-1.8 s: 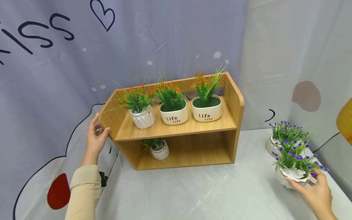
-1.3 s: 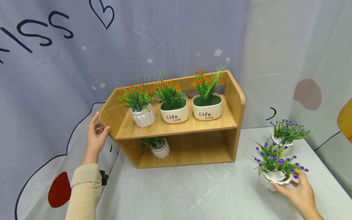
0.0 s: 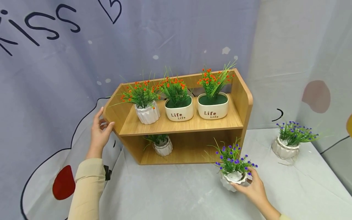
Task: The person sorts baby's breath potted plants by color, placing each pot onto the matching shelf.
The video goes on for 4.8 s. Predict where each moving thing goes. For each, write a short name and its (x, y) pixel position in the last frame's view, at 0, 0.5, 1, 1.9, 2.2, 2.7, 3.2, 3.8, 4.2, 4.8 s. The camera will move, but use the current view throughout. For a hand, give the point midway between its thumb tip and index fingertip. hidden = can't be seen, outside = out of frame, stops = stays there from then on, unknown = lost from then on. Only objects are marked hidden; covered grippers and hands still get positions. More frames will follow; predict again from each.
white pot with purple flowers: (233, 172) (221, 167) (212, 160) (207, 155) (205, 154) (200, 151) (195, 148) (191, 146) (189, 145) (186, 143)
right hand: (236, 174) (223, 168) (214, 162) (208, 156) (205, 154) (199, 151) (195, 148) (191, 146) (190, 144) (186, 140)

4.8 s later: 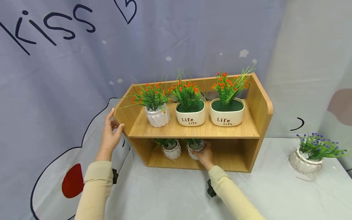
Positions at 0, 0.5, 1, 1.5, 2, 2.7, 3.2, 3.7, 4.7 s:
right hand: (196, 145) (195, 143) (195, 144) (198, 143) (201, 145) (208, 150) (215, 156) (227, 162) (263, 164)

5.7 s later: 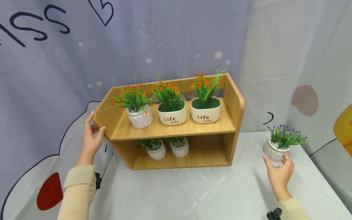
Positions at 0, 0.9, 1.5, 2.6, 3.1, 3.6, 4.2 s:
right hand: (270, 154) (279, 149) stops

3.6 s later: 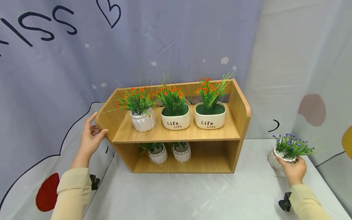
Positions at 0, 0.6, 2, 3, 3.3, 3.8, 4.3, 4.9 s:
white pot with purple flowers: (284, 156) (285, 157) (286, 160) (279, 173) (273, 178) (258, 184) (243, 189) (226, 185)
right hand: (280, 156) (281, 158) (283, 158) (280, 171) (273, 176) (257, 182) (242, 186) (225, 182)

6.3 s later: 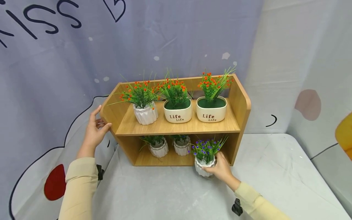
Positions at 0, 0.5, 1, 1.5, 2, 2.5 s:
white pot with purple flowers: (205, 161) (207, 152) (209, 148) (208, 145) (207, 144) hidden
right hand: (205, 158) (207, 150) (208, 145) (207, 142) (207, 141) unknown

